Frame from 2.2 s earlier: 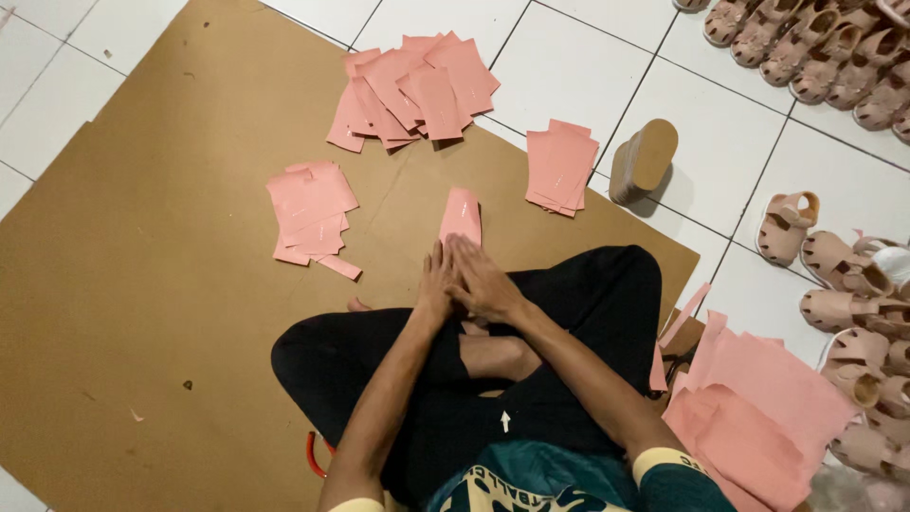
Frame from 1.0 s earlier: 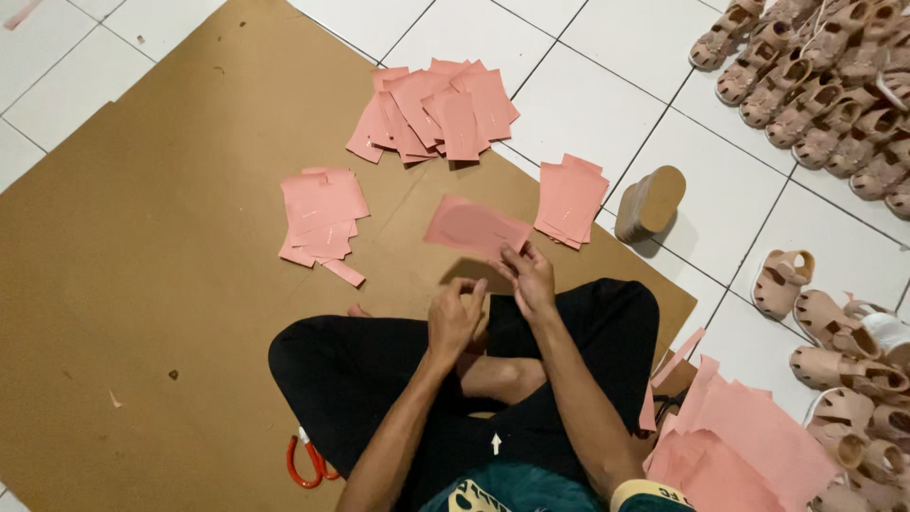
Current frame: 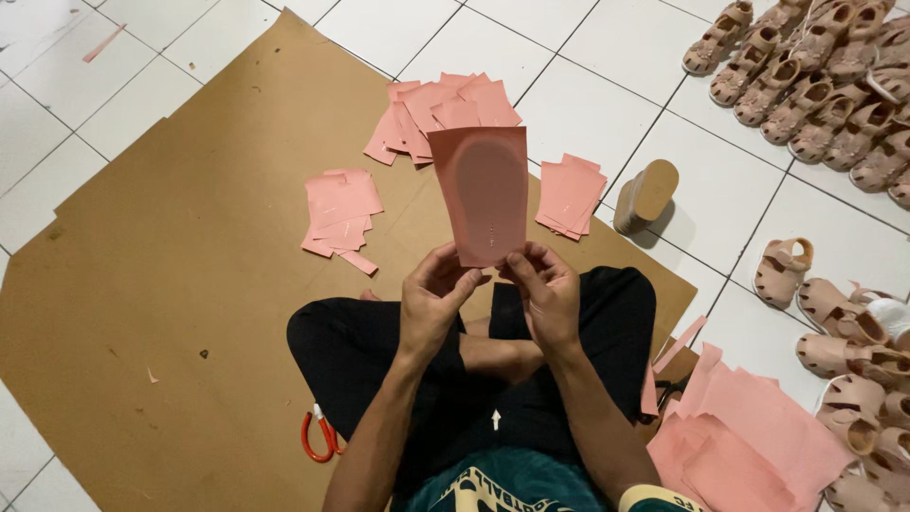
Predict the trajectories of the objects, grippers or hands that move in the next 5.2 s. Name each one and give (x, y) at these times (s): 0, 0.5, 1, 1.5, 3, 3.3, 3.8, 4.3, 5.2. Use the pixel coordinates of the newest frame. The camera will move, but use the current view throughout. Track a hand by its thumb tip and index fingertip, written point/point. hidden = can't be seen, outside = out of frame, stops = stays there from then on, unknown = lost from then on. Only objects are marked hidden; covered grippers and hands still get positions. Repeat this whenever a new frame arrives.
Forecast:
pink sheet piece: (482, 195) (482, 194) (491, 196) (518, 185) (507, 178) (509, 181) (517, 186) (509, 230) (487, 240)
tan insole: (488, 198) (488, 197) (497, 199) (521, 188) (510, 182) (512, 185) (520, 190) hidden hidden
left hand: (476, 271)/(472, 242) (483, 273)/(469, 244) (467, 260)/(479, 256) (456, 222)/(467, 225) (469, 251)/(478, 242) (472, 255)/(481, 245) (474, 258)/(482, 250) (470, 269)/(478, 266) (449, 265)/(452, 263)
right hand: (516, 257)/(510, 248) (516, 262)/(513, 246) (518, 263)/(511, 255) (528, 226)/(512, 216) (491, 246)/(486, 234) (497, 247)/(489, 234) (498, 249)/(490, 240) (524, 241)/(526, 228) (510, 250)/(511, 242)

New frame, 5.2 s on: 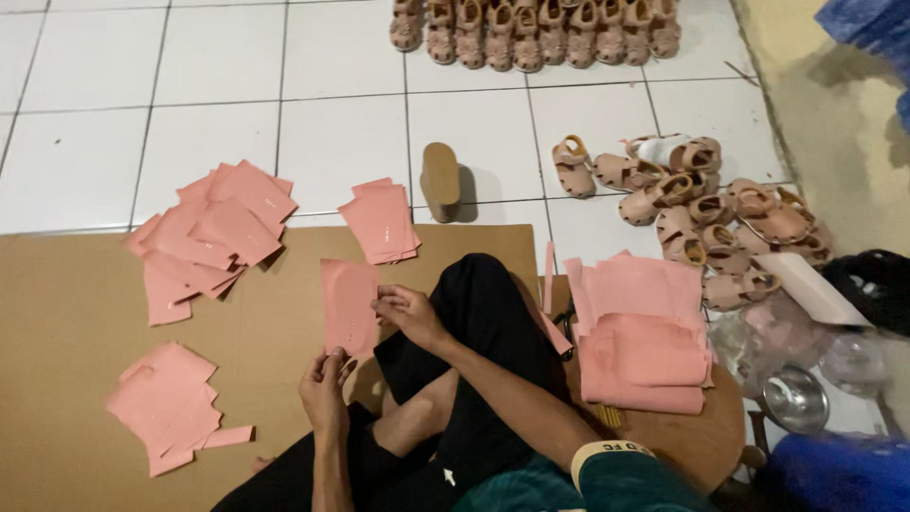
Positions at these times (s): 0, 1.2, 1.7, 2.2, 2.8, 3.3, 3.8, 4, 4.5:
pink sheet piece: (350, 306) (358, 298) (335, 306) (316, 308) (330, 333) (362, 308) (368, 317) (370, 304) (342, 305)
tan insole: hidden (360, 300) (336, 306) (321, 309) (334, 297) (335, 310) (335, 322) (329, 315) (333, 315)
small pink sandal: (573, 168) (558, 187) stops
left hand: (334, 353)/(336, 346) (350, 342)/(352, 341) (328, 358)/(331, 352) (308, 366)/(317, 350) (340, 355)/(343, 353) (355, 339)/(347, 337) (335, 338)/(361, 328) (337, 337)/(355, 330) (344, 332)/(306, 313)
right hand: (374, 302)/(371, 291) (542, 209)/(569, 200) (471, 212)/(483, 191) (332, 285)/(335, 271) (347, 344)/(338, 335) (377, 289)/(382, 283) (369, 282)/(363, 279) (361, 278)/(350, 285) (335, 298)/(336, 280)

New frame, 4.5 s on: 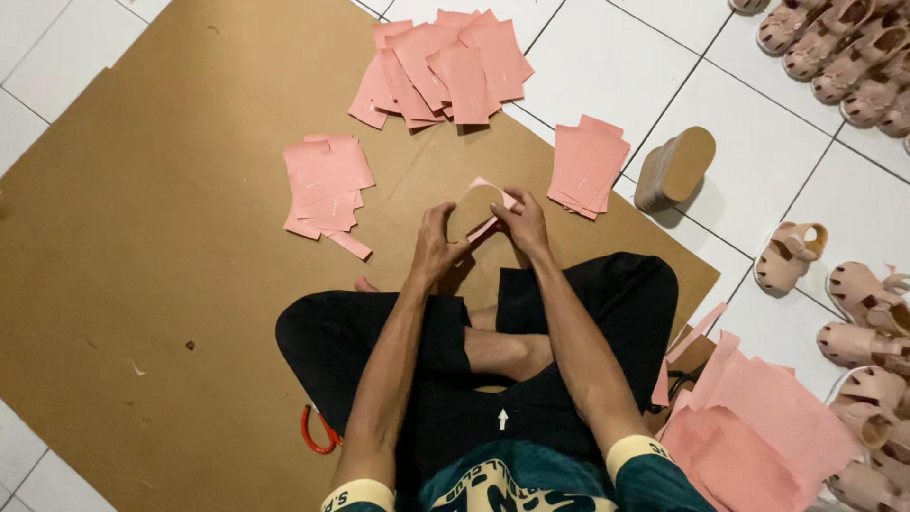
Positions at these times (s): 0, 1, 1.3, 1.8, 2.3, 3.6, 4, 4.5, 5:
pink sheet piece: (486, 208) (498, 201) (482, 205) (480, 213) (485, 210) (486, 210) (483, 210) (486, 213) (457, 183)
tan insole: (473, 210) (494, 217) (542, 198) (500, 200) (489, 207) (488, 207) (486, 208) (487, 211) (459, 183)
left hand: (471, 231)/(455, 193) (477, 238)/(466, 197) (469, 258)/(460, 225) (462, 258)/(458, 219) (461, 259)/(457, 219) (460, 260)/(456, 221) (458, 260)/(458, 221) (457, 264)/(459, 225) (459, 215)/(460, 214)
right hand: (487, 198)/(496, 183) (515, 206)/(525, 196) (554, 191)/(556, 180) (507, 187)/(525, 170) (498, 196)/(512, 181) (499, 198)/(513, 186) (507, 199)/(519, 184) (508, 202)/(532, 182) (522, 179)/(521, 170)

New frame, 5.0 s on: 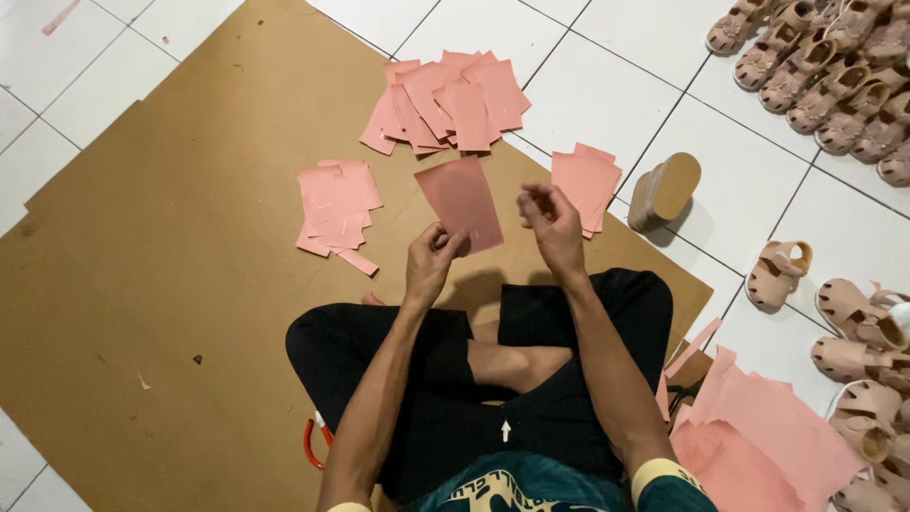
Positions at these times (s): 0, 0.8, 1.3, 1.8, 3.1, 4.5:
pink sheet piece: (461, 205) (501, 106) (416, 154) (479, 222) (514, 240) (491, 141)
tan insole: (462, 205) (503, 115) (420, 154) (481, 222) (516, 244) (491, 146)
left hand: (462, 234)/(463, 234) (460, 202)/(472, 188) (440, 197)/(427, 164) (468, 224)/(465, 200) (463, 205)/(463, 182) (458, 226)/(466, 214)
right hand: (521, 200)/(521, 192) (529, 177)/(523, 166) (511, 187)/(515, 144) (518, 186)/(516, 169) (514, 191)/(533, 143) (548, 79)/(539, 75)

